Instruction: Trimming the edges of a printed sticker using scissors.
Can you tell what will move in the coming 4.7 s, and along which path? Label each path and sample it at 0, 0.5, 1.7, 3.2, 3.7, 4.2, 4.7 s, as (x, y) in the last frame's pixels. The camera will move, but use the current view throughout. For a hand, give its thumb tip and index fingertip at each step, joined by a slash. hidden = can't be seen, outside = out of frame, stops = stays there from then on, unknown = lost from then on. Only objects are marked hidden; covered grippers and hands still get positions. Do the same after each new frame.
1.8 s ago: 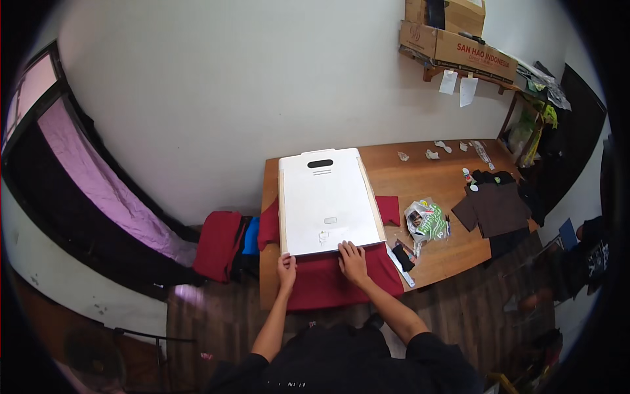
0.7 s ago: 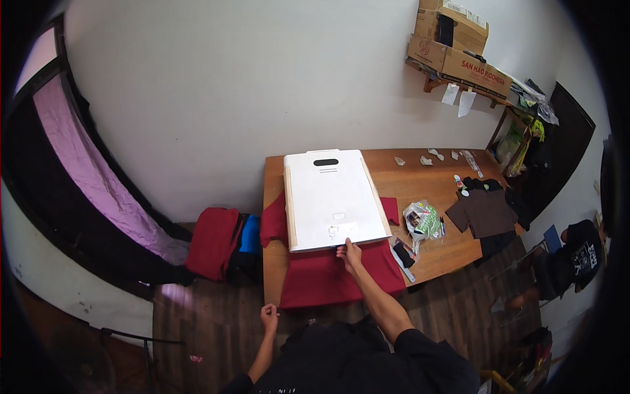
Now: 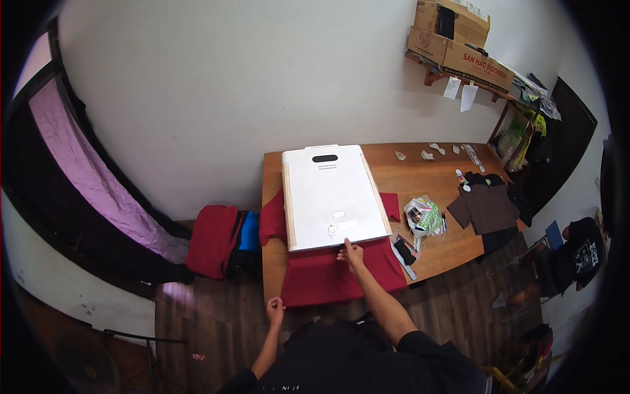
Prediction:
metal ruler: (404, 260) (404, 260) (390, 258) (384, 260) (383, 258) (389, 249) (386, 247)
left hand: (275, 298)/(274, 297) (272, 304)/(271, 304) (266, 316)/(262, 313) (260, 308)/(258, 313) (270, 302)/(271, 308) (273, 326)/(278, 334) (265, 314)/(271, 323)
right hand: (342, 238)/(340, 246) (341, 238)/(338, 243) (385, 278)/(390, 277) (368, 293)/(376, 287) (364, 297)/(372, 296) (383, 292)/(382, 288) (414, 244)/(417, 242)

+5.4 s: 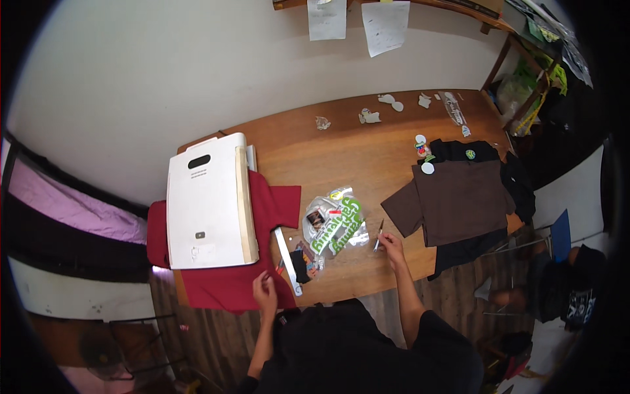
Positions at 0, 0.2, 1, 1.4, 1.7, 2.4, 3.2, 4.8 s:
small black thread snips: (379, 235) (387, 235) (388, 241) (395, 248) (397, 247) stops
green Family Gathering sticker: (340, 226) (340, 226) (372, 232) (372, 234) (375, 237) (383, 233) stops
curled dark photo sticker: (316, 219) (316, 219) (316, 219) (323, 224) (310, 223) (304, 220) (285, 205) (313, 220)
left hand: (264, 278)/(261, 272) (303, 254)/(295, 245) (342, 254)/(339, 247) (327, 241)/(315, 224) (304, 240)/(297, 223) (279, 222)/(280, 222) (261, 216)/(269, 218) (315, 265)/(308, 259)
right hand: (377, 234)/(376, 236) (385, 233)/(383, 234) (386, 245)/(391, 244) (385, 254)/(395, 248) (388, 251)/(396, 246) (392, 251)/(398, 244) (394, 249)/(400, 242) (400, 246)/(407, 241)

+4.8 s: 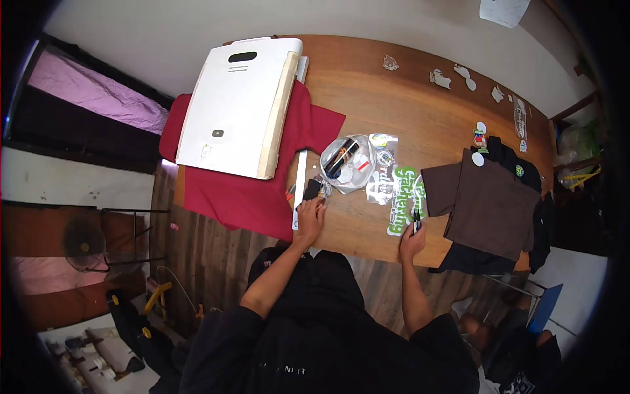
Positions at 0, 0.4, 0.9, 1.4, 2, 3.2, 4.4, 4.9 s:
small black thread snips: (416, 221) (420, 218) (372, 184) (390, 188) (358, 201) (319, 207) (335, 198) (314, 201)
colorful TEACHER sticker: (321, 191) (313, 176) (340, 195) (328, 199) (288, 186) (221, 186) (257, 199) (242, 198)
left hand: (321, 203)/(317, 195) (285, 164)/(291, 164) (308, 188)/(314, 184) (302, 197)/(299, 173) (259, 163)/(267, 154) (271, 188)/(275, 188) (303, 193)/(304, 185) (291, 189)/(290, 186)
right hand: (409, 221)/(418, 219) (413, 215)/(417, 218) (371, 174)/(349, 172) (358, 179)/(356, 171) (338, 188)/(339, 183) (319, 206)/(317, 193) (339, 194)/(325, 184) (316, 202)/(306, 205)

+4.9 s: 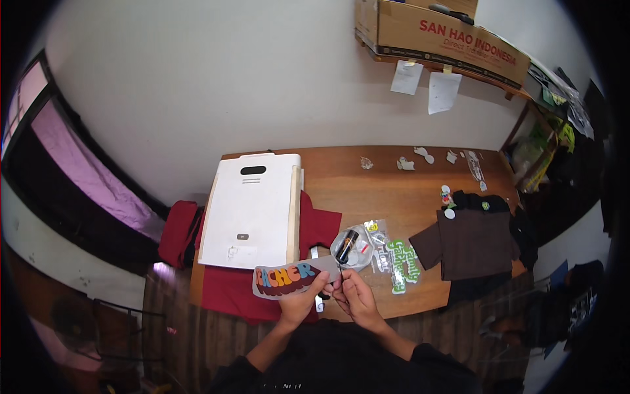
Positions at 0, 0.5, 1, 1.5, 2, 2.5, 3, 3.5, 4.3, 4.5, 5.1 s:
small black thread snips: (342, 277) (334, 278) (335, 279) (335, 282) (339, 287) (339, 288) (343, 286) (344, 285) (353, 285) (343, 285) (346, 286)
right hand: (343, 277)/(334, 282) (338, 278)/(324, 284) (339, 277)/(324, 281) (340, 281)/(326, 284) (339, 289)/(326, 290) (339, 289)/(327, 290) (342, 286)/(329, 288) (348, 282)/(330, 284) (354, 283)/(341, 287) (346, 284)/(335, 284) (348, 286)/(334, 283)

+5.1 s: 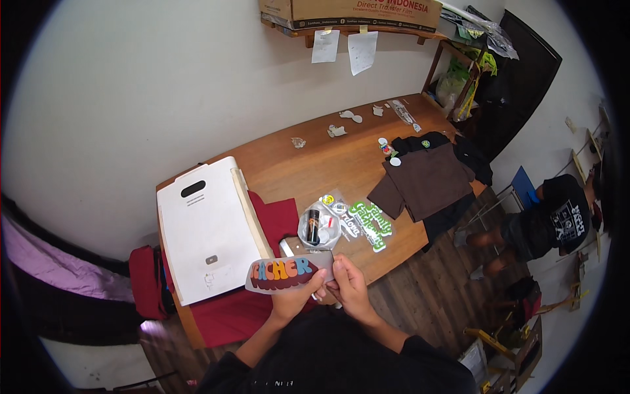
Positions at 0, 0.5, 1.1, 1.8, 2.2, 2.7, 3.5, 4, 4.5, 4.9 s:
small black thread snips: (333, 263) (333, 265) (331, 267) (332, 263) (349, 242) (341, 261) (337, 287) (344, 278) (346, 276) (357, 260)
colorful TEACHER sticker: (287, 272) (289, 272) (287, 273) (288, 275) (290, 273) (288, 273) (298, 316) (306, 313) (310, 307) (297, 298)
left hand: (318, 271)/(316, 271) (318, 270)/(316, 270) (317, 270)/(315, 269) (319, 272)/(317, 273) (317, 271)/(315, 270) (315, 270)/(314, 270) (313, 306)/(316, 304) (322, 306)/(322, 304) (320, 302)/(320, 300) (311, 292)/(312, 290)
right hand: (334, 262)/(320, 265) (334, 265)/(319, 267) (332, 266)/(320, 269) (331, 261)/(318, 265) (351, 239)/(338, 250) (329, 266)/(325, 267) (324, 293)/(319, 288) (334, 290)/(329, 288) (337, 289)/(330, 285) (341, 275)/(335, 268)

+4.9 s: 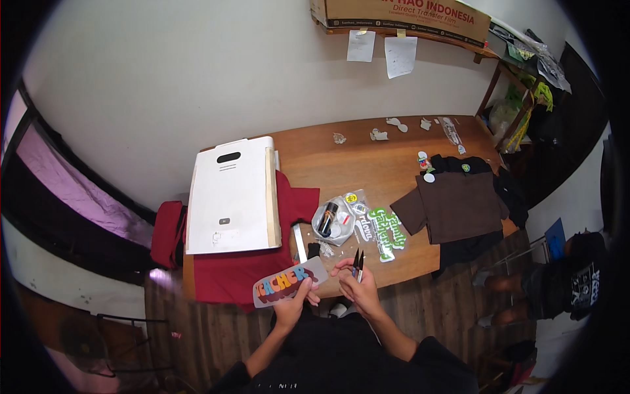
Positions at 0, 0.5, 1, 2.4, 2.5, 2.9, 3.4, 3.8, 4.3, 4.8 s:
small black thread snips: (358, 265) (338, 276) (339, 273) (318, 270) (314, 272) (303, 273) (300, 271) (299, 272) stops
colorful TEACHER sticker: (288, 283) (277, 283) (298, 271) (281, 273) (278, 273) (271, 271) stops
left hand: (303, 281)/(306, 280) (290, 283)/(297, 282) (258, 342)/(279, 318) (292, 268)/(290, 262) (289, 269)/(287, 263) (282, 268)/(281, 261) stops
right hand: (338, 274)/(335, 267) (310, 280)/(314, 266) (313, 276)/(310, 267) (304, 276)/(309, 262) (300, 277)/(306, 264) (292, 277)/(295, 266) (288, 275)/(294, 266) (287, 277)/(295, 269) (289, 280)/(296, 272) (293, 277)/(296, 271)

